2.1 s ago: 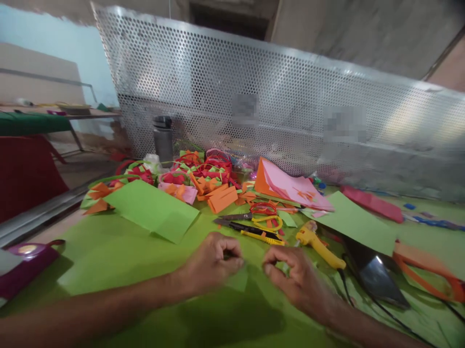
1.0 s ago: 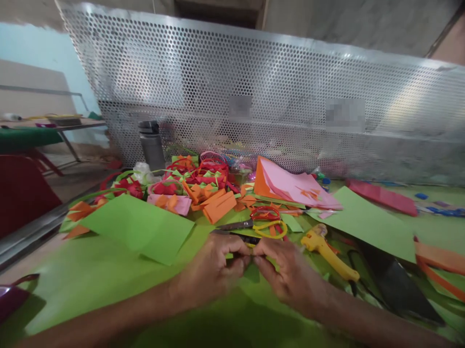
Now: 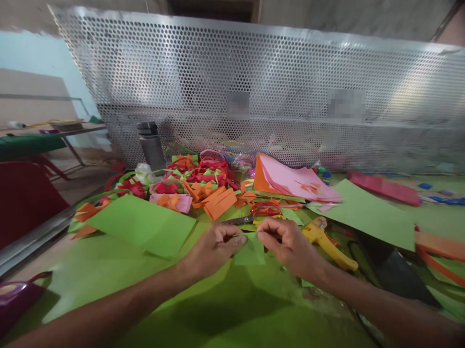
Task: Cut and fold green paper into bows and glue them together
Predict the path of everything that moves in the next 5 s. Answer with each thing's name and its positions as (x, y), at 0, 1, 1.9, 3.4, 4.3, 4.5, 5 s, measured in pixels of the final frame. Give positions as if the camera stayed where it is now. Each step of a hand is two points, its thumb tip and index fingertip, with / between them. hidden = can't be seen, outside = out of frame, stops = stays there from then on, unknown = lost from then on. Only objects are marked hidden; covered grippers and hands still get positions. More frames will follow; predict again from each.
small folded green paper square: (250, 249) (250, 245) (250, 249) (246, 236) (245, 230) (247, 234) (248, 228)
left hand: (250, 240)/(239, 256) (247, 247)/(244, 257) (246, 243)/(256, 251) (242, 230)/(242, 248) (235, 237)/(233, 245) (228, 237)/(239, 241) (230, 223)/(236, 219)
right hand: (259, 235)/(263, 245) (258, 243)/(255, 252) (260, 244)/(260, 257) (251, 245)/(263, 263) (256, 234)/(263, 248) (259, 224)/(262, 248) (256, 232)/(267, 247)

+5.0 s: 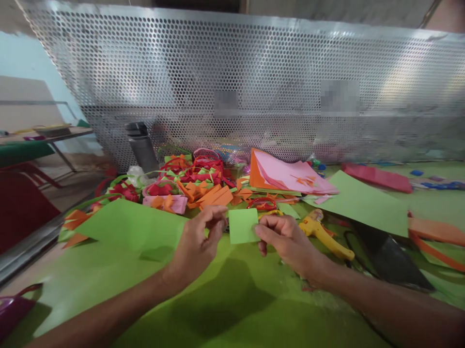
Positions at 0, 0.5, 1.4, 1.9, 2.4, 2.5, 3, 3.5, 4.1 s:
small folded green paper square: (243, 225) (243, 221) (241, 233) (242, 231) (241, 232) (241, 232) (242, 234) (243, 238) (222, 212)
left hand: (225, 222)/(231, 217) (227, 218)/(230, 235) (236, 233)/(235, 240) (240, 231)/(238, 240) (232, 230)/(241, 242) (233, 229)/(240, 242) (235, 231)/(242, 250) (236, 233)/(244, 253) (226, 220)/(220, 223)
right hand: (252, 228)/(263, 244) (254, 230)/(262, 242) (249, 233)/(253, 239) (248, 239)/(258, 252) (258, 220)/(259, 256) (253, 225)/(255, 256) (261, 227)/(258, 260) (251, 231)/(254, 263) (268, 203)/(265, 213)

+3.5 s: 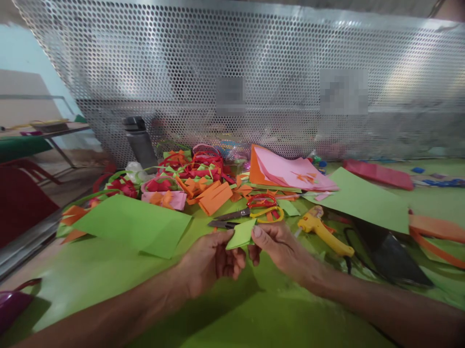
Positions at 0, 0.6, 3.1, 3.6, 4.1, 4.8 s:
small folded green paper square: (242, 234) (221, 208) (214, 200) (219, 204) (223, 208) (223, 209)
scissors with red and yellow handles: (248, 212) (248, 212) (260, 232) (259, 235) (258, 235) (259, 241)
left hand: (235, 230)/(243, 250) (225, 216)/(219, 219) (214, 202)/(210, 212) (221, 206)/(218, 209) (225, 210)/(221, 211) (227, 211)/(224, 211)
right hand: (250, 228)/(253, 260) (267, 199)/(265, 210) (261, 256)/(255, 247) (261, 251)/(248, 243) (265, 268)/(246, 244) (258, 259)/(250, 247)

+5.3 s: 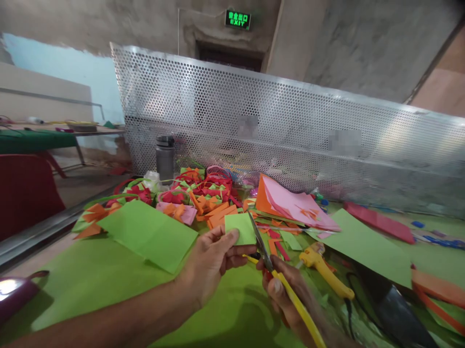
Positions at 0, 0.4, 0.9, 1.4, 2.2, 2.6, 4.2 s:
small folded green paper square: (240, 229) (241, 230) (241, 231) (235, 225) (208, 234) (200, 242) (208, 249)
scissors with red and yellow handles: (269, 264) (269, 264) (268, 264) (244, 270) (215, 276) (209, 280) (209, 280)
large green paper sheet: (149, 233) (149, 233) (149, 233) (149, 233) (149, 233) (149, 233) (120, 263)
left hand: (245, 232)/(235, 234) (243, 233)/(237, 235) (244, 234)/(239, 236) (238, 229)/(235, 235) (215, 237)/(212, 245) (203, 236)/(196, 244) (201, 256)/(196, 264)

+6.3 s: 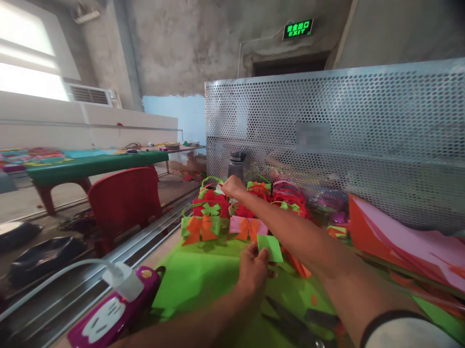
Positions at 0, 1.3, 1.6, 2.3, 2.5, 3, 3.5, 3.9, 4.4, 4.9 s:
small folded green paper square: (270, 248) (271, 251) (272, 251) (272, 251) (272, 251) (272, 252) (273, 252) (293, 258) (361, 336) (329, 313)
scissors with red and yellow handles: (316, 341) (316, 341) (316, 341) (316, 341) (316, 341) (316, 341) (316, 341) (316, 341) (316, 341) (324, 347)
peach-colored pen: hidden hidden hidden hidden (227, 197) (229, 199) (253, 200) (280, 202) (371, 303) (351, 280)
red paper bag with green bow: (211, 208) hidden (206, 221) stops
left hand: (275, 245)/(269, 249) (273, 251)/(270, 249) (273, 251)/(270, 250) (275, 251)/(273, 250) (274, 251)/(273, 252) (277, 251)/(271, 252) (277, 250)/(274, 253) (298, 262)/(291, 269) (367, 345)/outside (328, 314)/(326, 327)

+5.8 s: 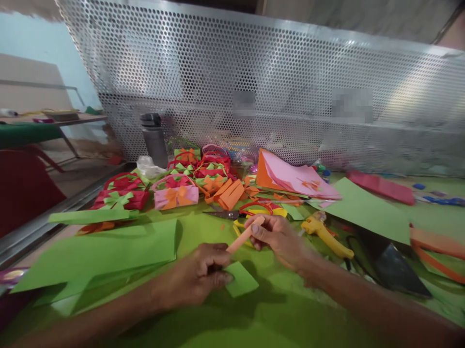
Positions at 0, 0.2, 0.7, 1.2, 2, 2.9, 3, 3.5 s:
small folded green paper square: (240, 279) (240, 280) (238, 275) (232, 249) (243, 271) (247, 273) stops
peach-colored pen: (243, 238) (243, 238) (265, 213) (264, 212) (262, 251) (260, 254) (266, 236) (299, 243)
small translucent pen cap: (227, 252) (228, 254) hidden hidden (225, 256) (207, 220) stops
left hand: (233, 276)/(213, 279) (233, 280)/(215, 283) (229, 271)/(219, 281) (227, 248)/(214, 259) (231, 265)/(230, 259) (241, 315)/(246, 297) (241, 315)/(243, 296) (236, 301)/(239, 292)
right hand: (248, 225)/(247, 232) (251, 223)/(253, 234) (273, 201)/(276, 212) (272, 202)/(273, 212) (263, 261)/(276, 262) (260, 258)/(272, 270) (257, 237)/(274, 252) (284, 204)/(288, 236)

